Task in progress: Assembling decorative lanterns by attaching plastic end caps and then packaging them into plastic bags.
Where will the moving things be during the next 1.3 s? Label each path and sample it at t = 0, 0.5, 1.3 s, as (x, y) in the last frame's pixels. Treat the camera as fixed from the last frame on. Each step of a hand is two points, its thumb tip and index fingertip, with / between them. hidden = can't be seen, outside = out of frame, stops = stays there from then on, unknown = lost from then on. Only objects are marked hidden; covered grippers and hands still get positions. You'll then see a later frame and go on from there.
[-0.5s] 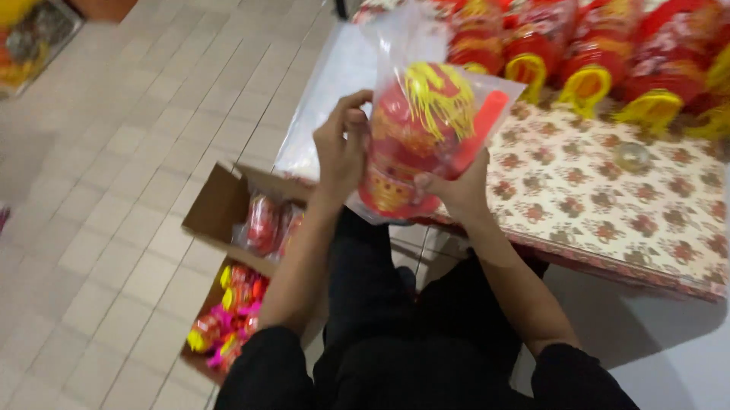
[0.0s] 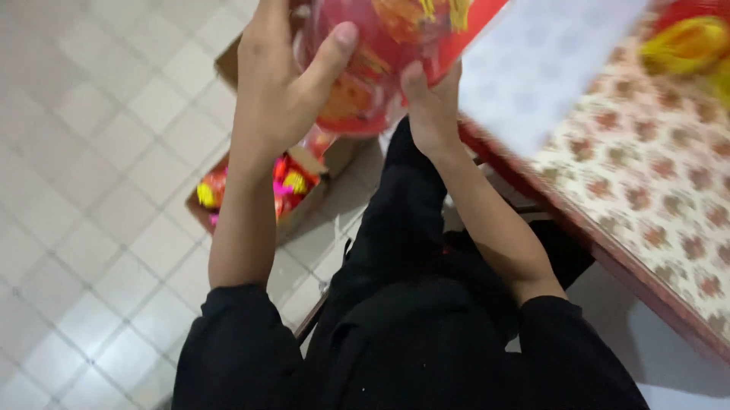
red lantern in clear plastic bag: (382, 51) (297, 93) (322, 116)
right hand: (417, 74)/(411, 25) (322, 86)/(306, 88) (324, 113)/(328, 115)

